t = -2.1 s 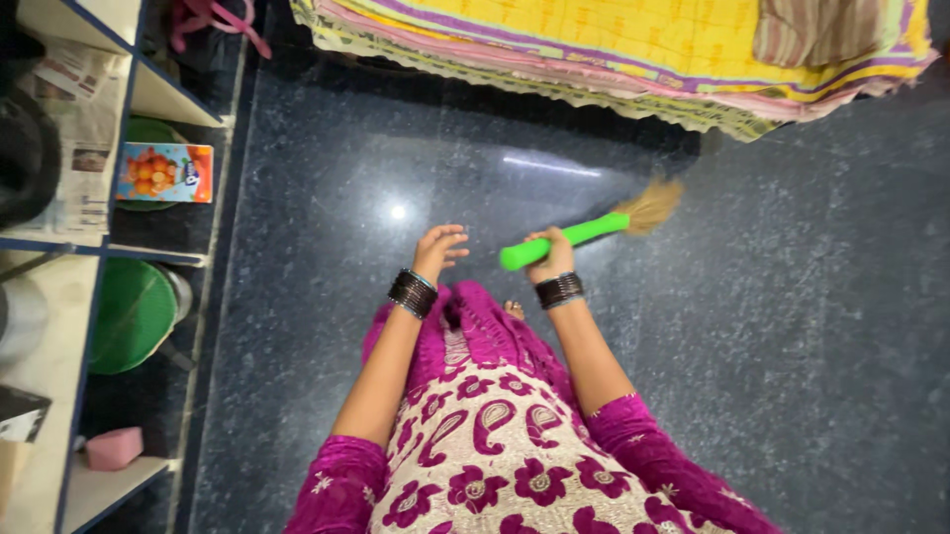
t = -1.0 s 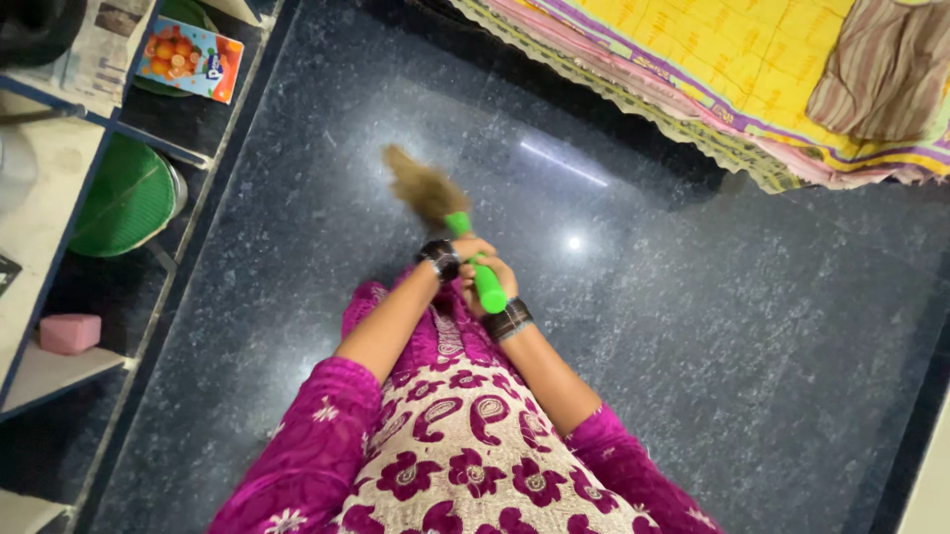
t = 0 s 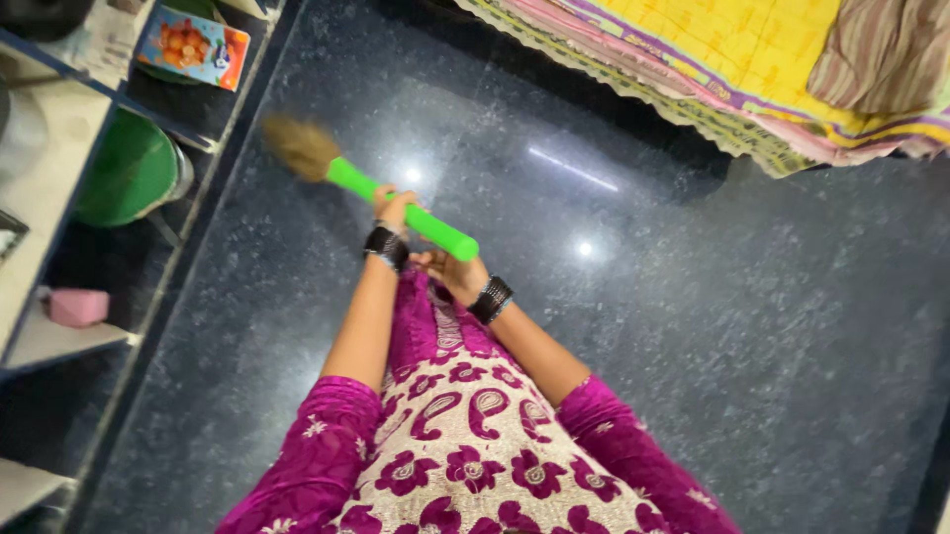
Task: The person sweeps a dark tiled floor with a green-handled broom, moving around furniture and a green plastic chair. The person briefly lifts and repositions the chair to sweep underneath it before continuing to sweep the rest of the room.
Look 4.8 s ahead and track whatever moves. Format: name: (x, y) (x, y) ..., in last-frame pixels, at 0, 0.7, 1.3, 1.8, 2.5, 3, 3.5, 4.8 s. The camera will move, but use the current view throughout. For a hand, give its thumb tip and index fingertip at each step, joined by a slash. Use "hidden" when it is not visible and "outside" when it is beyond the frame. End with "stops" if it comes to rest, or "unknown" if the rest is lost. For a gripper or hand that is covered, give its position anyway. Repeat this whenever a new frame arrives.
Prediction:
green-handled grass broom: (358, 182) (461, 299) (311, 429) outside outside outside outside outside
left hand: (416, 194)/(396, 181) (460, 327)/(458, 309) (358, 439)/(351, 434) outside outside outside outside outside
right hand: (450, 233)/(425, 237) (453, 295)/(440, 308) (370, 415)/(365, 421) (393, 533)/(388, 532) outside outside outside outside

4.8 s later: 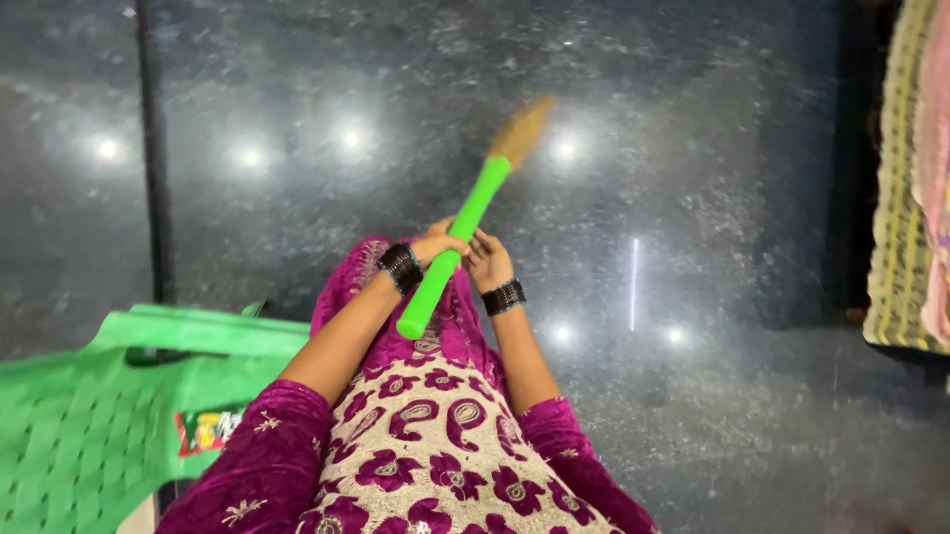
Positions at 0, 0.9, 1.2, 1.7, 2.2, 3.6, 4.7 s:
green-handled grass broom: (484, 190) (313, 148) (356, 115) (167, 32) (304, 13) outside outside
left hand: (467, 247)/(476, 229) (359, 196)/(356, 193) (321, 160)/(335, 154) (229, 79)/(222, 75) (343, 80)/(338, 81) outside outside
right hand: (484, 233)/(472, 228) (379, 180)/(378, 183) (324, 148)/(318, 155) (248, 90)/(244, 92) (321, 26)/(319, 32) outside outside

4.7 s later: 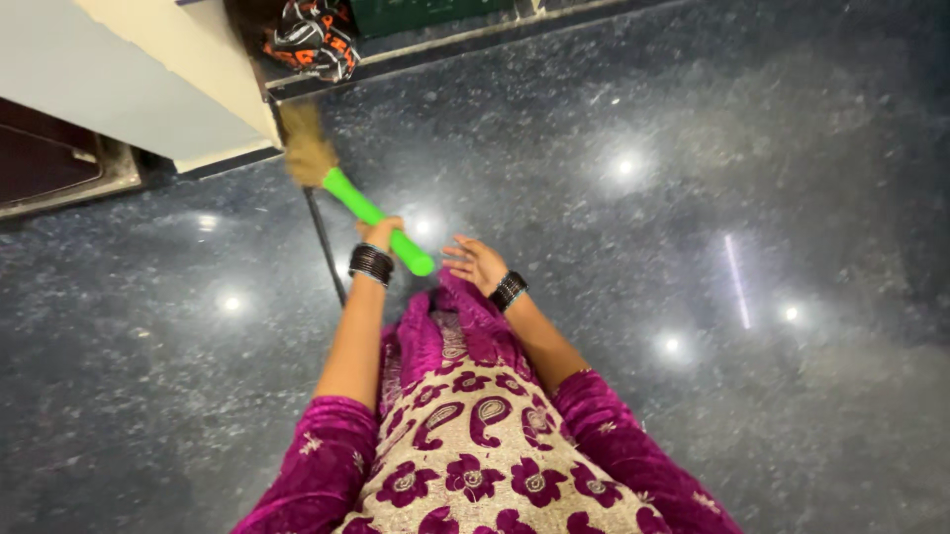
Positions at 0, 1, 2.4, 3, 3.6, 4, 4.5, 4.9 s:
green-handled grass broom: (346, 191) (643, 200) (723, 322) (604, 278) (695, 365) (839, 418) (724, 403) (581, 458)
left hand: (400, 217)/(372, 209) (592, 218)/(593, 216) (623, 315)/(619, 304) (567, 300)/(554, 285) (631, 337)/(623, 324) (681, 369)/(676, 356) (648, 400)/(645, 385) (584, 440)/(580, 425)
right hand: (464, 241)/(454, 237) (598, 189)/(589, 188) (713, 305)/(705, 309) (624, 304)/(609, 306) (749, 379)/(739, 375) (848, 417)/(848, 407) (713, 423)/(710, 422) (630, 470)/(614, 467)

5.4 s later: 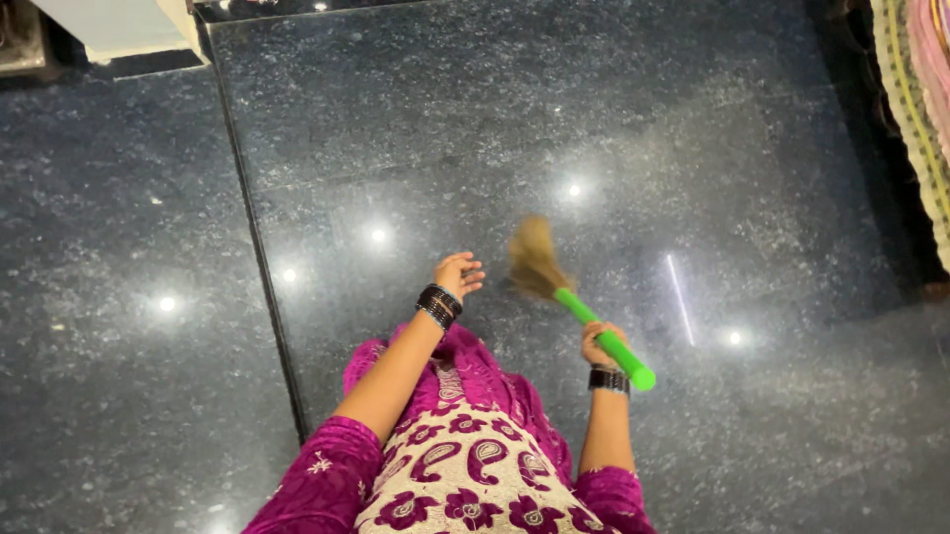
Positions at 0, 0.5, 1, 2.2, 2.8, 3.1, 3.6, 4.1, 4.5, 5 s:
green-handled grass broom: (572, 303) (584, 316) (489, 338) (539, 270) (517, 254) (626, 286) (582, 174) (496, 137) (658, 184) (720, 118)
left hand: (468, 261)/(471, 252) (475, 289)/(477, 279) (503, 336)/(504, 326) (515, 302)/(515, 292) (499, 246)/(501, 240) (511, 228)/(516, 222) (519, 188)/(520, 185) (542, 126)/(543, 125) (571, 129)/(572, 127) (591, 85)/(592, 88)
right hand: (610, 318)/(597, 312) (552, 322)/(553, 328) (543, 370)/(521, 363) (538, 335)/(540, 333) (526, 295)/(526, 301) (605, 298)/(603, 309) (565, 218)/(573, 218) (538, 173)/(538, 174) (659, 209)/(649, 215) (683, 133)/(688, 139)

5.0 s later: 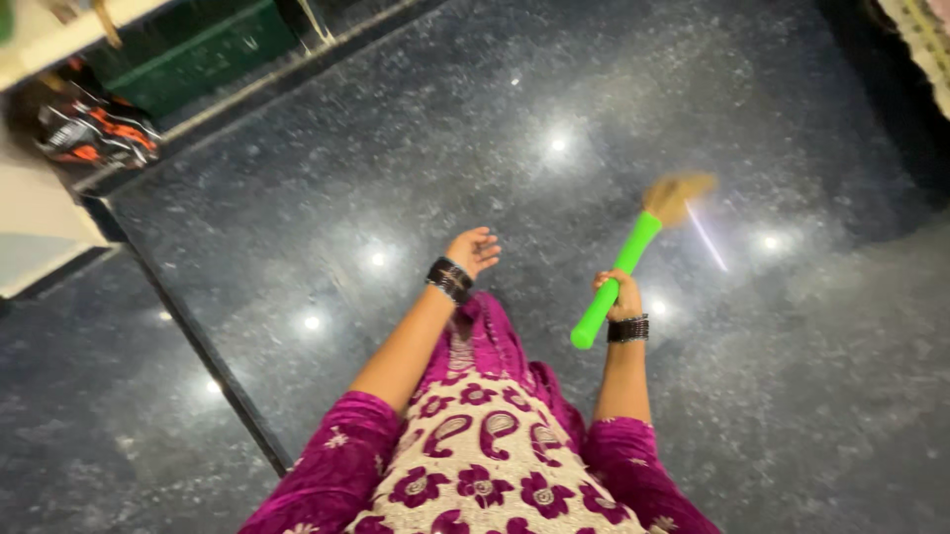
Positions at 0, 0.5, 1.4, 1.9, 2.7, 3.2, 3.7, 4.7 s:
green-handled grass broom: (641, 237) (366, 159) (618, 108) (566, 78) (719, 100) outside outside outside
left hand: (484, 232)/(489, 224) (410, 162)/(412, 156) (450, 127)/(452, 122) (530, 101)/(538, 120) (619, 74)/(617, 85) (662, 21)/(659, 41) outside outside
right hand: (603, 263)/(611, 267) (416, 202)/(411, 186) (594, 112)/(598, 115) (547, 111)/(547, 116) (775, 83)/(774, 86) (687, 25)/(687, 29) outside outside

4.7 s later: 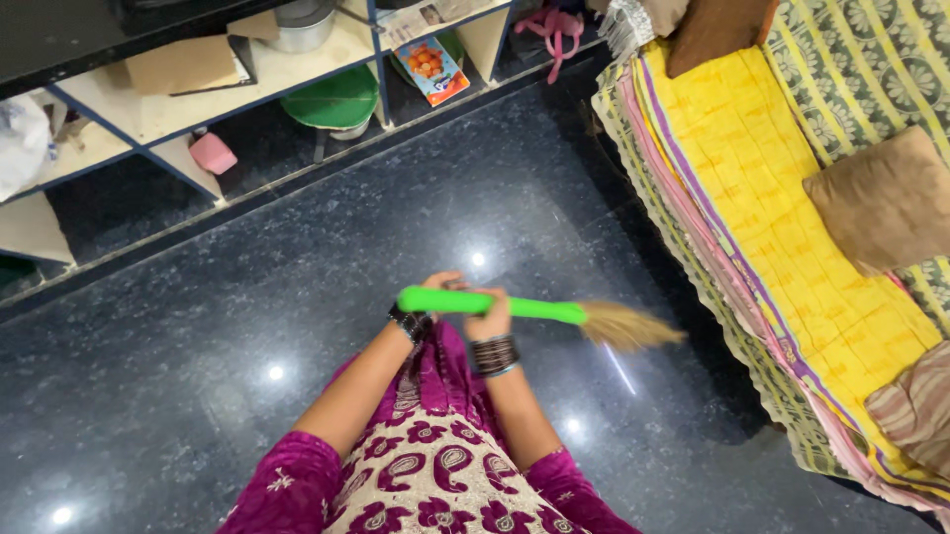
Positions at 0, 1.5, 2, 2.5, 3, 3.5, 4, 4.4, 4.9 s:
green-handled grass broom: (549, 310) (614, 303) (563, 286) (639, 366) (517, 418) (515, 370) (601, 434) (459, 494) (472, 455)
left hand: (459, 271)/(466, 277) (487, 277)/(493, 268) (523, 273)/(531, 272) (556, 242)/(563, 249) (557, 253)/(563, 265) (562, 269)/(566, 281) (563, 301)/(565, 314) (558, 350)/(558, 362) (554, 376)/(553, 387)
right hand: (479, 295)/(480, 290) (569, 321)/(570, 319) (589, 324)/(568, 311) (623, 358)/(619, 359) (556, 389)/(554, 388) (548, 378)/(546, 375) (553, 438)/(561, 420) (498, 477)/(493, 477) (497, 469)/(496, 468)

